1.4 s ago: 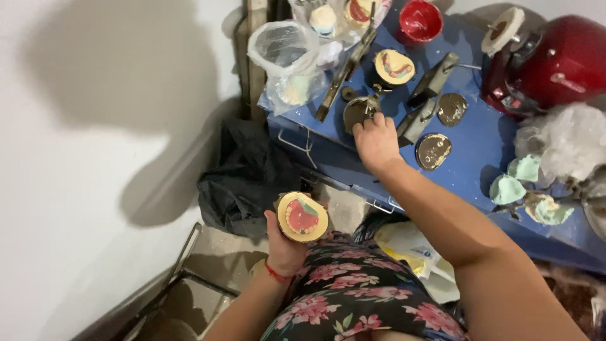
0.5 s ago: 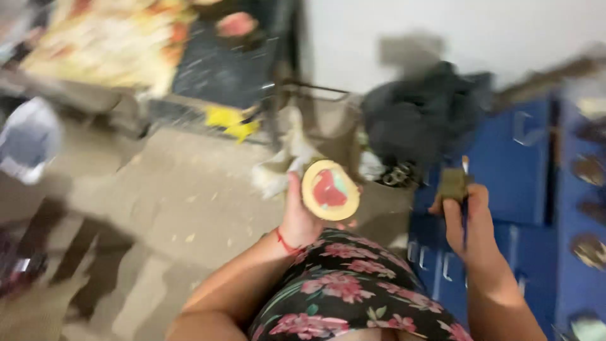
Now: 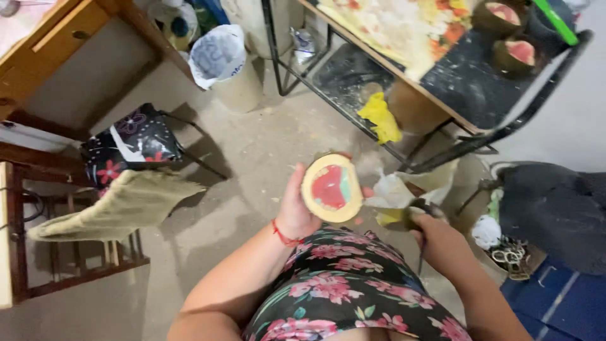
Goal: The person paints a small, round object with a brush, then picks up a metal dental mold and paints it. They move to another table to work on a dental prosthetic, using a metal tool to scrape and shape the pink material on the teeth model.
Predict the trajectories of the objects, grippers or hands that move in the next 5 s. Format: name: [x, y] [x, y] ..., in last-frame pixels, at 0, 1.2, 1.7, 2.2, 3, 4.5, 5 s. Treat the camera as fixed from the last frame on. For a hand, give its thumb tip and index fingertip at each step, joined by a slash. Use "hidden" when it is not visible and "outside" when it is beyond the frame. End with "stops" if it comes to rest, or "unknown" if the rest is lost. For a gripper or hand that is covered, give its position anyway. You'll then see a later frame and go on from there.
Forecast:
denture model in brass flask base: [331, 188] [142, 63] [60, 40] outside outside outside outside
thin blue paintbrush: [421, 248] outside outside outside stops
left hand: [302, 164]/[351, 161] [110, 64]/[152, 51] [30, 44]/[64, 30] outside/[4, 17] outside outside outside
right hand: [413, 233]/[413, 232] outside outside outside outside outside outside

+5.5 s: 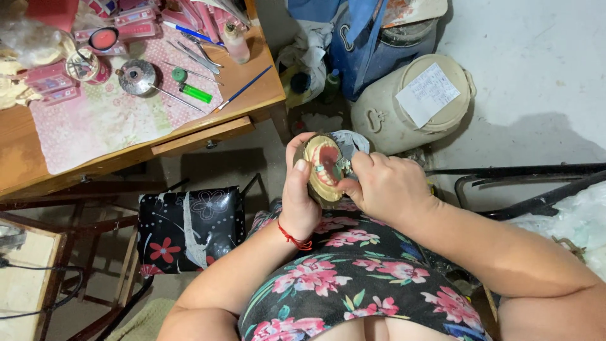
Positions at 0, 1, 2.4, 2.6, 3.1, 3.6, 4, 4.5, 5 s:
denture model in brass flask base: [324, 169] [315, 161] [321, 174] [320, 169] [316, 161] [312, 166] [317, 167] [314, 156] [324, 157]
yellow utility knife: [352, 166] [380, 137] [365, 137] [376, 121] [351, 164] [339, 175] [342, 177] [403, 154] [382, 149]
left hand: [302, 161]/[309, 138] [282, 169]/[313, 115] [296, 186]/[316, 134] [284, 164]/[321, 127] [289, 151]/[308, 124] [296, 172]/[303, 129] [297, 166]/[310, 130] [291, 164]/[299, 117] [326, 192]/[294, 123]
right hand: [336, 185]/[366, 172] [369, 147]/[375, 130] [341, 139]/[349, 140] [367, 136]/[371, 126] [335, 180]/[359, 170] [332, 188]/[342, 170] [336, 187]/[341, 175] [381, 151]/[382, 150] [377, 159]/[370, 133]

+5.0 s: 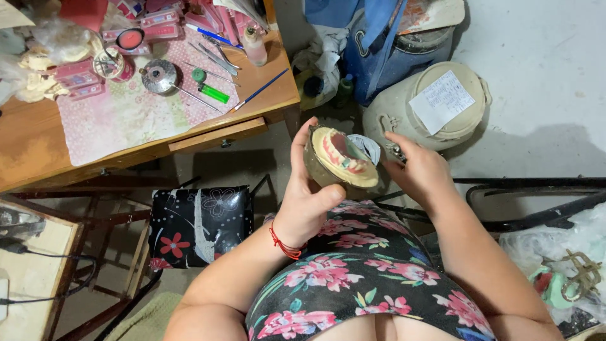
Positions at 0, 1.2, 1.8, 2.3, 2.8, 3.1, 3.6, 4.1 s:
denture model in brass flask base: [341, 159] [323, 166] [329, 165] [321, 164] [319, 163] [323, 162] [330, 161] [335, 179]
yellow utility knife: [398, 154] [377, 216] [386, 204] [385, 207] [379, 207] [381, 203] [425, 160] [408, 174]
left hand: [343, 194]/[313, 125] [349, 209]/[291, 138] [355, 208]/[302, 137] [352, 195]/[287, 141] [352, 192]/[288, 140] [358, 191]/[290, 139] [338, 201]/[306, 117] [334, 212]/[330, 129]
right hand: [392, 164]/[385, 138] [356, 193]/[351, 179] [358, 187]/[356, 176] [357, 187]/[353, 179] [355, 187]/[348, 175] [358, 184]/[349, 180] [397, 155]/[412, 160] [422, 166]/[394, 149]

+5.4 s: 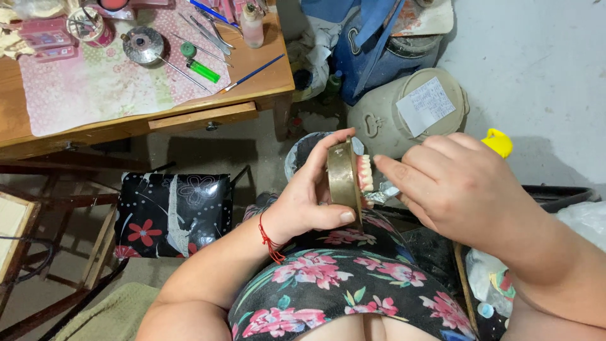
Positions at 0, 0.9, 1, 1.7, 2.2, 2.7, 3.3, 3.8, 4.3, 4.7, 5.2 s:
denture model in brass flask base: [349, 183] [352, 185] [352, 184] [331, 174] [220, 188] [167, 182] [162, 193] [180, 93] [158, 123] [99, 101] [87, 80]
yellow utility knife: [445, 167] [457, 167] [458, 168] [433, 157] [349, 158] [297, 127] [251, 63] [260, 59] stops
left hand: [352, 215]/[351, 134] [358, 218]/[353, 136] [359, 217]/[352, 137] [310, 200]/[327, 120] [178, 214]/[232, 130] [117, 182]/[175, 139] [114, 184]/[177, 174] [159, 73]/[194, 72] [133, 107]/[176, 101] [74, 104]/[102, 75] [78, 95]/[94, 51]
right hand: [398, 176]/[383, 162] [397, 173]/[385, 161] [398, 173]/[385, 159] [416, 148]/[424, 154] [350, 167]/[346, 156] [295, 139]/[294, 117] [243, 71]/[241, 63] [223, 63]/[218, 49] [226, 120]/[224, 118] [182, 85]/[183, 82] [188, 87]/[169, 81]

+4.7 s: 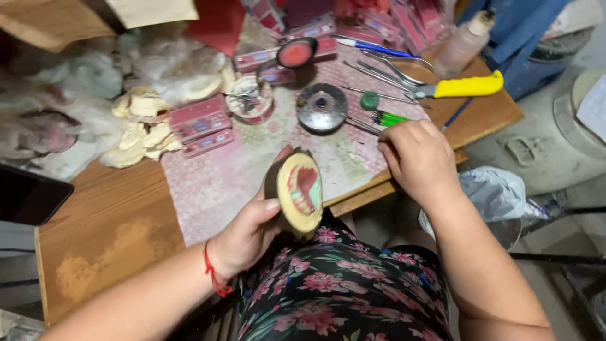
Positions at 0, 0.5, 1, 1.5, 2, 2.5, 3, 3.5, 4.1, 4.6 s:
denture model in brass flask base: [297, 191] [287, 164] [282, 167] [277, 165] [278, 167] stops
metal wax spatula: [365, 127] [364, 132] [373, 91] [377, 101] [378, 104] stops
left hand: [277, 204]/[287, 153] [286, 189]/[284, 122] [273, 179]/[285, 131] [253, 153]/[287, 144] [258, 152]/[290, 145] [258, 154]/[295, 142] [257, 158]/[291, 138] [258, 158]/[294, 140] stops
right hand: [381, 144]/[387, 140] [397, 145]/[370, 143] [369, 85]/[366, 84] [378, 94]/[368, 94] [378, 95]/[367, 98] stops

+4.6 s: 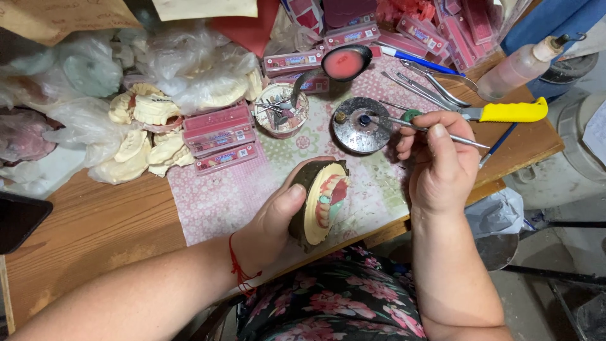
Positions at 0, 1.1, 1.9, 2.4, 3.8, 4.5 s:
metal wax spatula: [431, 132] [429, 132] [429, 132] [429, 132] [431, 177] [399, 235]
left hand: [303, 188]/[335, 168] [294, 188]/[320, 158] [297, 189]/[325, 162] [298, 190]/[326, 161] [301, 186]/[331, 158] [307, 184]/[337, 163]
right hand: [434, 125]/[421, 122] [432, 127]/[418, 123] [431, 128]/[418, 124] [430, 127]/[417, 123] [438, 179]/[417, 166] [396, 237]/[380, 229]

